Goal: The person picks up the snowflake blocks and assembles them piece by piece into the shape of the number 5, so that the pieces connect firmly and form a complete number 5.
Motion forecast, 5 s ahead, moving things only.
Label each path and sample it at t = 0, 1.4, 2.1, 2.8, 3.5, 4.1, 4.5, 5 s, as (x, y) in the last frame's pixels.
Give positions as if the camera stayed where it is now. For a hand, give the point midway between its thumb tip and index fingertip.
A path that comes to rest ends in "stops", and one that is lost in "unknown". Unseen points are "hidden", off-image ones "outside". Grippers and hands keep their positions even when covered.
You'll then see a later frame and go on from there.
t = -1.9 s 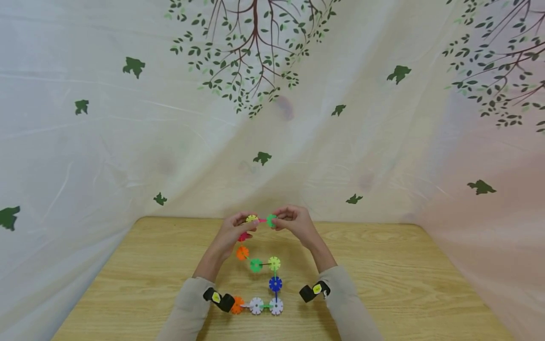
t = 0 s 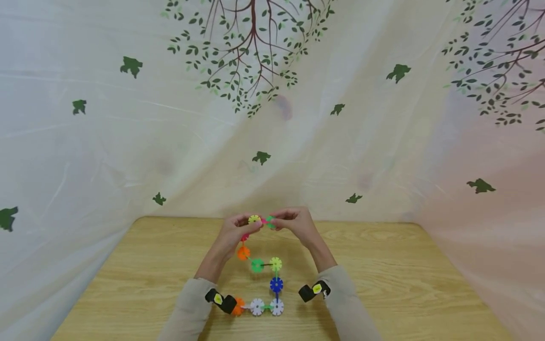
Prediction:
colorful snowflake block assembly shaped like a 5: (257, 265) (260, 264) (269, 257) (274, 258) (269, 254) (270, 255) stops
left hand: (262, 221) (253, 226) (246, 278) (249, 286) (240, 254) (241, 243) (243, 243) (244, 239)
right hand: (271, 218) (276, 216) (289, 211) (296, 212) (307, 230) (313, 246) (314, 250) (316, 258)

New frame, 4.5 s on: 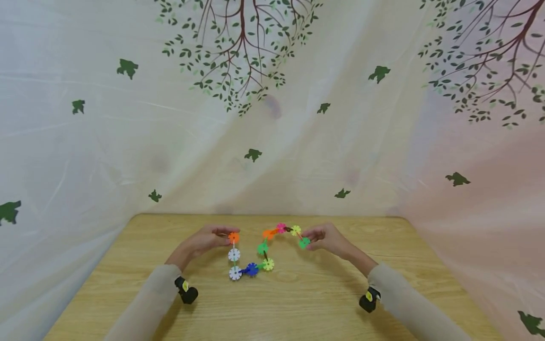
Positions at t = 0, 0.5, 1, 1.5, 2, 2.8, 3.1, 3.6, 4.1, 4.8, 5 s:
left hand: (236, 237) (237, 233) (239, 233) (240, 229) (242, 228) (240, 228) (232, 232) (227, 247) (228, 254) (235, 237) (239, 234)
right hand: (304, 242) (306, 250) (306, 259) (307, 269) (302, 276) (302, 267) (299, 248) (291, 243) (290, 247) (294, 262) (292, 267)

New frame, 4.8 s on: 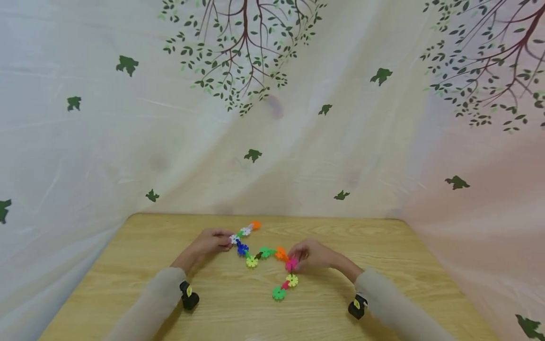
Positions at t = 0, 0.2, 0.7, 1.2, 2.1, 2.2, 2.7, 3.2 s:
left hand: (234, 238) (238, 235) (243, 233) (246, 229) stops
right hand: (293, 264) (291, 269) (287, 278) (281, 281) stops

